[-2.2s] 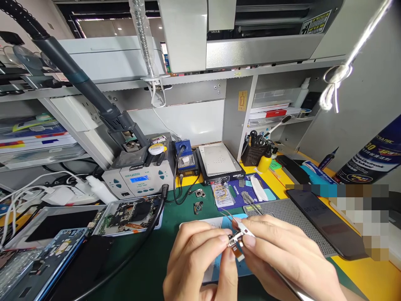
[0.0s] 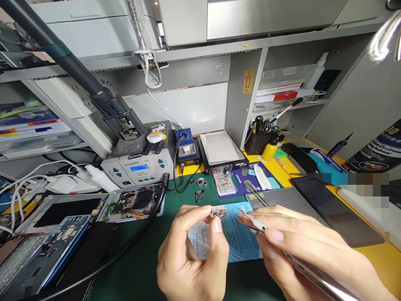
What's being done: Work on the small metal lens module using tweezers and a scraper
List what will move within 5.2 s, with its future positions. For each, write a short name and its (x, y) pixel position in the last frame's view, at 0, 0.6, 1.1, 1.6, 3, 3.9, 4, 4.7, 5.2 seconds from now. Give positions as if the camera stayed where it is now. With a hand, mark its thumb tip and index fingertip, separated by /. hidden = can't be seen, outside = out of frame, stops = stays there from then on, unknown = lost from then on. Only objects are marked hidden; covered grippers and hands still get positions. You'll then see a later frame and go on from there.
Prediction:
small metal lens module: (217, 213) (220, 211) (220, 206) (222, 203) (218, 206) (224, 210) (221, 208) (213, 199) (212, 199)
long curved-tip metal tweezers: (298, 265) (294, 262) (296, 261) (298, 261) (316, 248) (306, 258) (314, 250) (302, 214) (302, 204)
left hand: (211, 221)/(212, 213) (215, 221)/(220, 211) (214, 217)/(216, 206) (218, 217)/(222, 207) (212, 211)/(215, 207) (217, 218)/(223, 208) (215, 213)/(215, 207) (211, 202)/(209, 195) (209, 199)/(209, 199)
right hand: (266, 238)/(262, 237) (257, 236)/(253, 236) (256, 231)/(250, 230) (255, 228)/(245, 224) (268, 225)/(257, 224) (273, 235)/(256, 230) (269, 230)/(258, 226) (247, 220)/(249, 193) (248, 203)/(247, 193)

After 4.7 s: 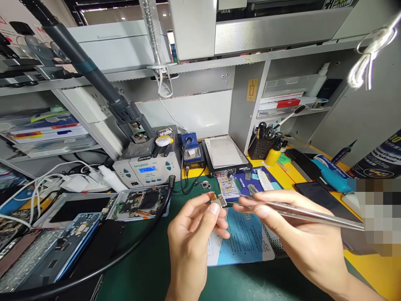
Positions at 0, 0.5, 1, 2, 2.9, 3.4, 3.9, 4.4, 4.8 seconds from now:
long curved-tip metal tweezers: (301, 214) (301, 205) (305, 205) (310, 221) (307, 231) (311, 219) (308, 217) (307, 209) (308, 203)
left hand: (216, 203)/(215, 197) (215, 200)/(214, 200) (217, 202)/(216, 206) (222, 205)/(217, 205) (223, 207)/(218, 213) (228, 211)/(227, 217) (224, 208)/(225, 214) (226, 208)/(221, 213) (223, 206)/(221, 205)
right hand: (251, 219)/(253, 195) (251, 204)/(251, 195) (252, 206)/(249, 204) (251, 215)/(254, 206) (251, 217)/(253, 205) (252, 215)/(259, 205) (252, 214)/(259, 203) (251, 207)/(258, 199) (249, 201)/(249, 201)

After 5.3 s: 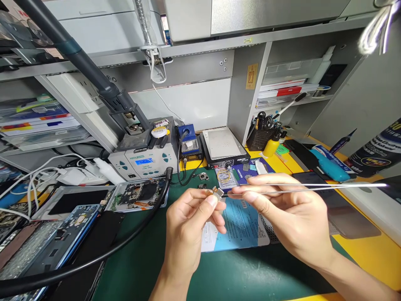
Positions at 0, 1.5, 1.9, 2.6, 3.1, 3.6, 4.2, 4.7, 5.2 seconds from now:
long curved-tip metal tweezers: (301, 188) (292, 191) (291, 192) (294, 192) (295, 188) (291, 188) (285, 188) (269, 182) (271, 179)
right hand: (245, 191)/(247, 191) (240, 191)/(237, 191) (240, 193)/(236, 192) (241, 192)/(237, 192) (246, 189)/(243, 186) (246, 187)/(244, 189) (244, 189)/(244, 190) (242, 188)/(244, 183) (240, 185)/(239, 178)

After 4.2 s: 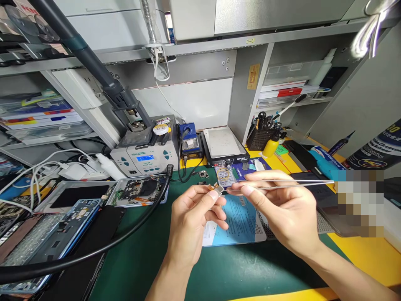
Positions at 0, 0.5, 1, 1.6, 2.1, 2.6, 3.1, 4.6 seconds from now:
small metal lens module: (218, 189) (215, 187) (215, 187) (218, 187) (222, 186) (222, 188) (220, 191) (199, 184)
long curved-tip metal tweezers: (282, 184) (267, 179) (269, 177) (267, 178) (264, 191) (264, 193) (271, 206) (264, 194)
left hand: (220, 191)/(219, 195) (221, 192)/(217, 196) (218, 192)/(217, 194) (221, 189)/(217, 190) (222, 189)/(222, 191) (226, 191)/(225, 192) (216, 196)/(219, 189) (201, 187)/(199, 179)
right hand: (243, 185)/(242, 186) (241, 184)/(243, 180) (239, 182)/(238, 175) (236, 179)/(233, 173) (229, 188)/(226, 183) (228, 189)/(225, 188) (229, 198)/(225, 193) (229, 185)/(226, 176)

